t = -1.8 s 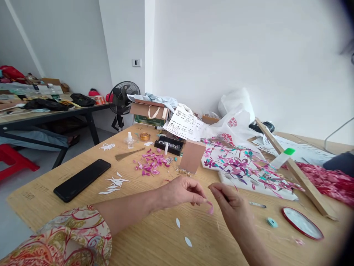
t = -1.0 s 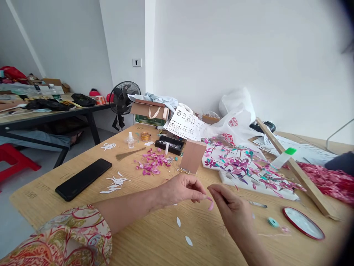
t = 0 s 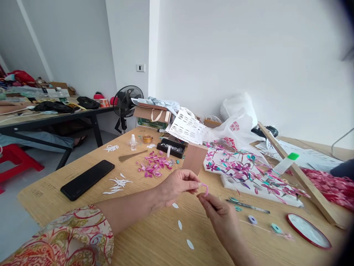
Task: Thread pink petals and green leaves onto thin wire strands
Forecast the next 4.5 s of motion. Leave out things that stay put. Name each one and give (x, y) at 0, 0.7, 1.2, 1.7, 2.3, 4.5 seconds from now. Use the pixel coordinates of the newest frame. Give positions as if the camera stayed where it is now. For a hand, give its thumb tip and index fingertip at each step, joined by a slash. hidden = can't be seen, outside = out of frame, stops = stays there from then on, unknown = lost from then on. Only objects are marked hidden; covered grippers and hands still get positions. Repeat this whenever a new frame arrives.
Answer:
pink thread-wrapped petal on thin wire: (205, 187) (210, 195) (200, 176) (200, 174) (202, 177) (195, 182)
long pale pink thread: (257, 226) (264, 238) (218, 194) (239, 226) (261, 232) (258, 230)
left hand: (204, 185)/(200, 185) (207, 194)/(203, 192) (198, 174)/(195, 175) (199, 172)/(195, 173) (200, 173)/(198, 175) (190, 180)/(195, 181)
right hand: (201, 197)/(197, 202) (201, 197)/(199, 203) (231, 211)/(231, 219) (263, 220)/(262, 210) (200, 179)/(200, 185) (215, 180)/(216, 182)

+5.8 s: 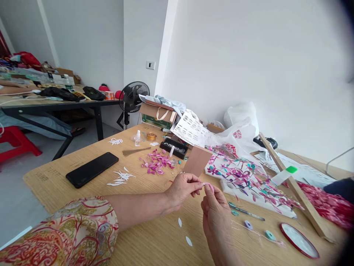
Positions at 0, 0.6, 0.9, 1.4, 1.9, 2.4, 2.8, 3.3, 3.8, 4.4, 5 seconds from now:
pink thread-wrapped petal on thin wire: (206, 185) (205, 181) (201, 185) (210, 194) (210, 214) (205, 194) (215, 214) (213, 216) (211, 198) (213, 197) (215, 202)
long pale pink thread: (252, 231) (252, 231) (252, 234) (265, 239) (217, 195) (262, 247) (272, 241) (214, 206) (260, 245) (261, 243) (265, 241)
left hand: (206, 184)/(204, 187) (203, 179)/(200, 182) (198, 182)/(198, 187) (206, 191)/(203, 190) (205, 208)/(204, 208) (201, 192)/(199, 192) (210, 207)/(205, 204) (208, 210)/(209, 213) (208, 196)/(206, 198) (210, 194)/(206, 194) (213, 199)/(208, 199)
right hand: (207, 185)/(205, 188) (201, 185)/(199, 190) (201, 195)/(198, 199) (206, 197)/(204, 204) (226, 194)/(222, 198) (207, 226)/(199, 228) (216, 195)/(211, 199) (223, 209)/(216, 211) (202, 223)/(196, 228) (203, 216)/(199, 223) (209, 206)/(205, 214)

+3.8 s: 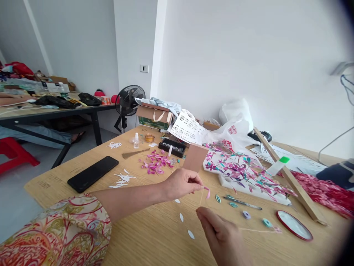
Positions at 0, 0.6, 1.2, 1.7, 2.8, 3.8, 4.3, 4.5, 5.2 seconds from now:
pink thread-wrapped petal on thin wire: (208, 191) (210, 190) (212, 195) (217, 219) (208, 194) (204, 182) (205, 184) stops
long pale pink thread: (254, 230) (255, 228) (259, 226) (215, 198) (257, 231) (221, 200) (253, 219) (252, 220) (248, 224)
left hand: (205, 189)/(204, 191) (206, 187)/(203, 188) (209, 191)/(205, 192) (211, 210)/(209, 212) (205, 192)/(204, 195) (204, 181)/(198, 182) (204, 181)/(200, 183) (204, 183)/(200, 185) (202, 187)/(201, 189)
right hand: (202, 215)/(197, 220) (202, 208)/(199, 216) (207, 199)/(204, 208) (225, 192)/(220, 196) (203, 218)/(198, 224) (232, 205)/(232, 193) (200, 189)/(198, 194) (200, 185)/(199, 189) (204, 185)/(203, 185)

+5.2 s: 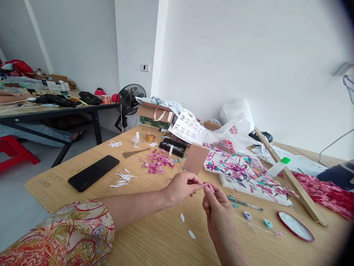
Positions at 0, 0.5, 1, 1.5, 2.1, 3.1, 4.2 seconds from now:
pink thread-wrapped petal on thin wire: (208, 185) (208, 187) (208, 187) (199, 186) (206, 188) (206, 198) (212, 191)
long pale pink thread: (250, 225) (249, 223) (249, 224) (246, 228) (254, 227) (211, 199) (255, 239)
left hand: (203, 187)/(203, 189) (204, 188)/(205, 190) (206, 187)/(205, 190) (197, 184)/(196, 188) (201, 185)/(198, 186) (201, 195)/(201, 197) (207, 189)/(205, 191)
right hand: (206, 185)/(204, 185) (208, 186)/(207, 188) (208, 186)/(207, 189) (195, 202)/(196, 204) (200, 198)/(198, 205) (222, 211)/(216, 210) (202, 210)/(199, 217)

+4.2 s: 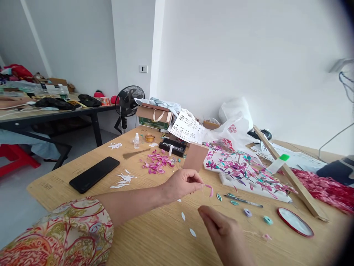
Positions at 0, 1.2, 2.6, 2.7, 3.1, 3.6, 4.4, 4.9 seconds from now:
pink thread-wrapped petal on thin wire: (211, 189) (217, 203) (219, 203) (215, 194) (224, 219) (217, 203) (224, 216) (222, 197)
long pale pink thread: (253, 234) (269, 239) (212, 194) (262, 240) (220, 200) (270, 240) (221, 204) (259, 238)
left hand: (206, 187)/(203, 189) (213, 197)/(207, 197) (213, 197)/(209, 198) (210, 191)/(206, 191) (216, 211)/(216, 214) (213, 200)/(214, 206) (218, 209)/(219, 215) (215, 195)/(215, 199)
right hand: (202, 208)/(199, 215) (214, 191)/(211, 199) (215, 192)/(212, 199) (207, 202)/(205, 212) (224, 194)/(220, 200) (215, 213)/(212, 220) (226, 203)/(223, 211) (211, 218)/(208, 228)

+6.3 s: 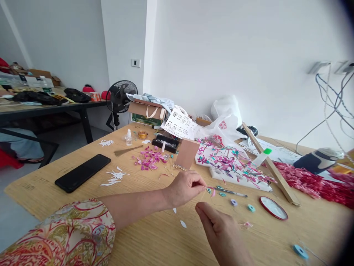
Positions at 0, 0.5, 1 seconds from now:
pink thread-wrapped petal on thin wire: (213, 191) (215, 195) (211, 201)
long pale pink thread: (244, 225) (208, 194) (210, 245)
left hand: (205, 188)/(207, 192) (208, 190)/(207, 193) (207, 197)/(208, 204)
right hand: (200, 208)/(199, 221) (205, 191)/(206, 202) (213, 195)/(212, 205)

